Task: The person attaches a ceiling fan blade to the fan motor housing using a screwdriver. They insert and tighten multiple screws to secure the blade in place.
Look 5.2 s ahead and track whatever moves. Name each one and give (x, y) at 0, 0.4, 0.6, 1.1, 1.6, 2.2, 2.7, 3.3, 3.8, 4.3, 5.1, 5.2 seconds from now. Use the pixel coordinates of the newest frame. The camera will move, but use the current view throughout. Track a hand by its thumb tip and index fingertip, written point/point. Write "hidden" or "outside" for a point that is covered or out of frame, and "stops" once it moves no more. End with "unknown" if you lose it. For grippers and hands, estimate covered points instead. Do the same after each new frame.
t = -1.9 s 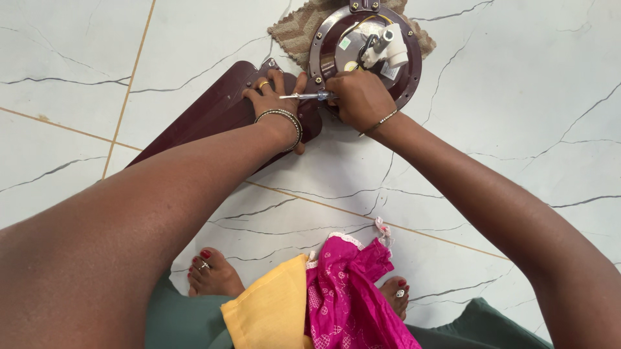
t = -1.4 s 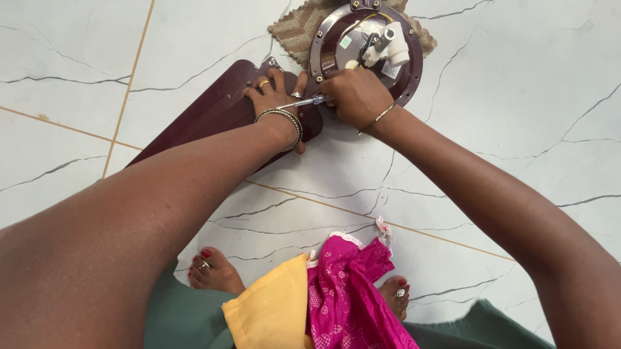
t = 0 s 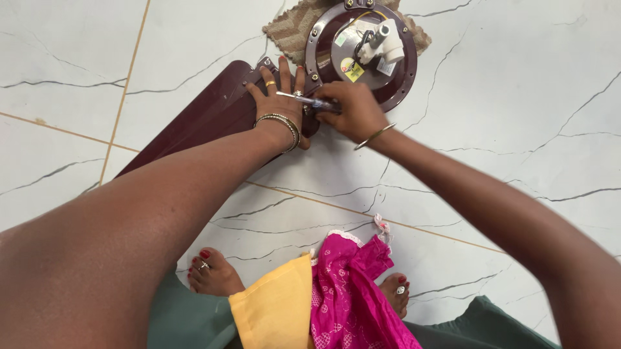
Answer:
clear-handled screwdriver: (309, 101) (299, 102) (336, 73) (321, 93) (320, 106) (309, 100) (328, 77) (345, 91) (335, 92) (333, 94) hidden hidden
right hand: (319, 118)/(318, 98) (309, 115)/(307, 102) (328, 92)/(329, 82) (331, 98)/(327, 90) (338, 102)/(327, 96) (328, 103)/(333, 94) (335, 89)/(334, 74) (362, 91)/(360, 88) (348, 93)/(351, 93) (348, 96)/(346, 94) (329, 99)/(316, 83) (328, 103)/(322, 88)

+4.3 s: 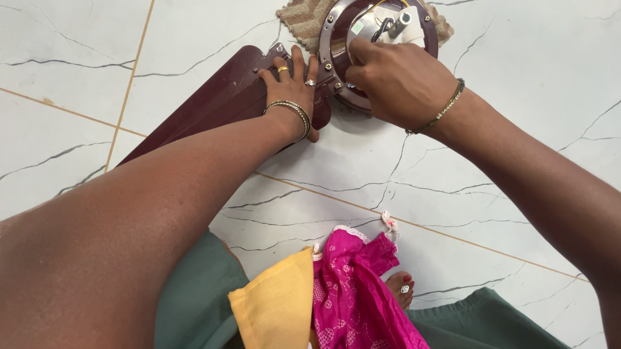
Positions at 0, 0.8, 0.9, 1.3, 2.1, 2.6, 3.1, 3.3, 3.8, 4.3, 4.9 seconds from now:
right hand: (365, 87)/(362, 84) (344, 89)/(332, 72) (343, 93)/(337, 78) (350, 83)/(344, 69) (351, 94)/(340, 90) (353, 93)/(353, 91) (349, 82)/(368, 66) (341, 83)/(353, 69) (335, 85)/(353, 65) (348, 81)/(354, 61) (335, 89)/(345, 75)

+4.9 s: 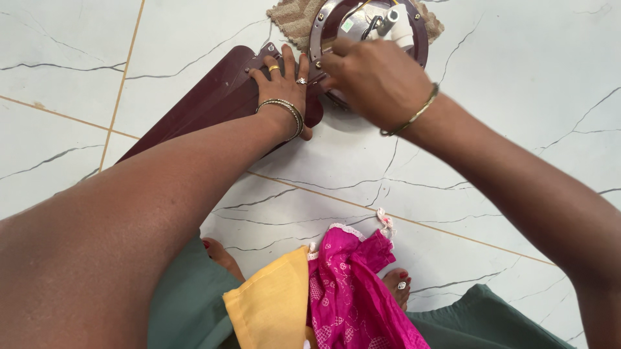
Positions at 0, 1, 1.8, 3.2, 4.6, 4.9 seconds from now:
right hand: (326, 89)/(336, 75) (345, 70)/(346, 55) (356, 82)/(355, 66) (348, 63)/(355, 53) (362, 71)/(360, 67) (361, 69)/(370, 61)

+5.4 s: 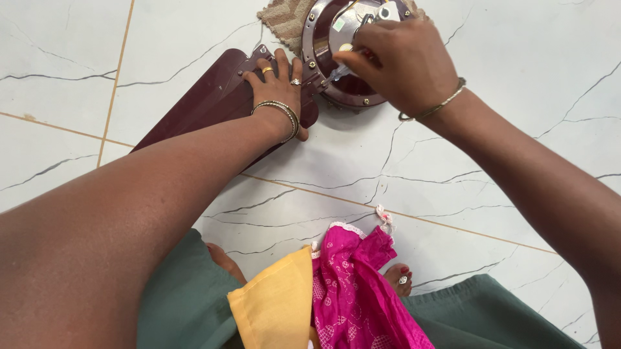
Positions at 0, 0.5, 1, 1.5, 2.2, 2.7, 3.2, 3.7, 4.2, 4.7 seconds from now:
clear-handled screwdriver: (341, 71) (341, 69) (336, 78) (339, 75) (343, 72) (360, 61) (355, 92) (347, 113) (366, 99) (370, 83)
maroon fan blade: (229, 114) (229, 114) (228, 114) (228, 118) (228, 117) (229, 111) (125, 69) outside outside outside
left hand: (301, 141)/(294, 59) (301, 141)/(294, 59) (301, 140)/(293, 59) (301, 142)/(294, 61) (301, 143)/(295, 62) (298, 143)/(297, 59) (261, 112)/(291, 26) (271, 17)/outside (359, 57)/outside (373, 27)/(381, 18)
right hand: (341, 59)/(367, 60) (342, 53)/(373, 59) (341, 75)/(355, 64) (328, 71)/(365, 61) (357, 65)/(360, 56) (374, 55)/(373, 46) (376, 76)/(372, 67) (364, 101)/(362, 94) (387, 82)/(384, 77) (391, 69)/(388, 64)

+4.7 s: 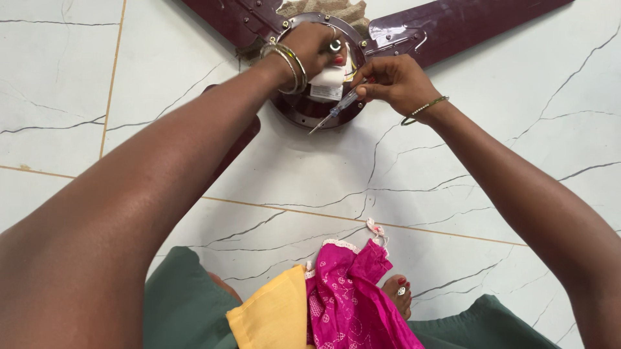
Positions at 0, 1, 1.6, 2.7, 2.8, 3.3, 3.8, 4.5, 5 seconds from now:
clear-handled screwdriver: (339, 107) (352, 103) (327, 122) (329, 121) (331, 122) (329, 128) (334, 119) (342, 119) (347, 122)
maroon ceiling fan motor housing: (320, 70) (307, 68) (318, 72) (313, 77) (313, 78) (311, 74) (307, 69) (309, 72) (312, 76)
maroon fan blade: (231, 14) (223, 13) (305, 12) (317, 23) (317, 23) (310, 18) (296, 7) (288, 17) (288, 17)
maroon fan blade: (233, 150) (233, 150) (233, 150) (163, 217) (165, 218) (172, 217) (172, 217) (172, 217) (153, 219)
left hand: (336, 54)/(343, 45) (319, 113)/(288, 32) (284, 101)/(321, 29) (235, 172)/(219, 99) (235, 170)/(217, 99) (289, 128)/(267, 46) (310, 122)/(262, 39) (259, 143)/(218, 76) (230, 169)/(193, 99)
right hand: (356, 92)/(353, 87) (354, 59)/(344, 39) (347, 95)/(354, 71) (346, 100)/(352, 82) (347, 100)/(351, 82) (340, 96)/(354, 70) (334, 99)/(349, 65) (340, 98)/(351, 60) (345, 100)/(357, 66)

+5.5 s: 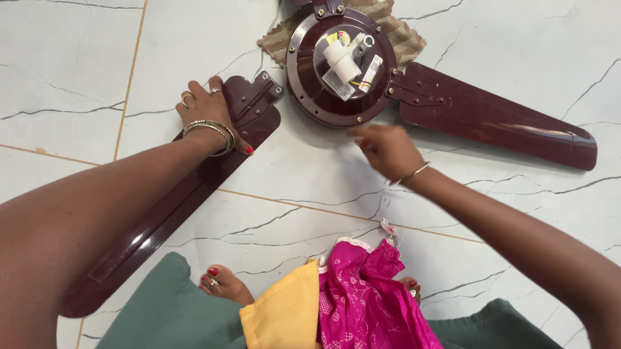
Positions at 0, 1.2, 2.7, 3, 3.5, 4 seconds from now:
clear-handled screwdriver: hidden hidden (341, 109) (341, 109) (387, 119) (332, 113)
maroon fan blade: (177, 197) (186, 190) (208, 148) (212, 146) stops
small metal screw: hidden hidden (332, 150) (332, 150) (333, 149) (315, 107)
left hand: (250, 154)/(211, 83) (260, 140)/(228, 102) (292, 163)/(285, 72) (295, 159)/(283, 68) (293, 160)/(279, 70) (293, 161)/(281, 75)
right hand: (363, 147)/(350, 134) (326, 137)/(331, 120) (334, 111)/(317, 93) (330, 112)/(326, 104) (345, 138)/(335, 129) (326, 116)/(319, 104)

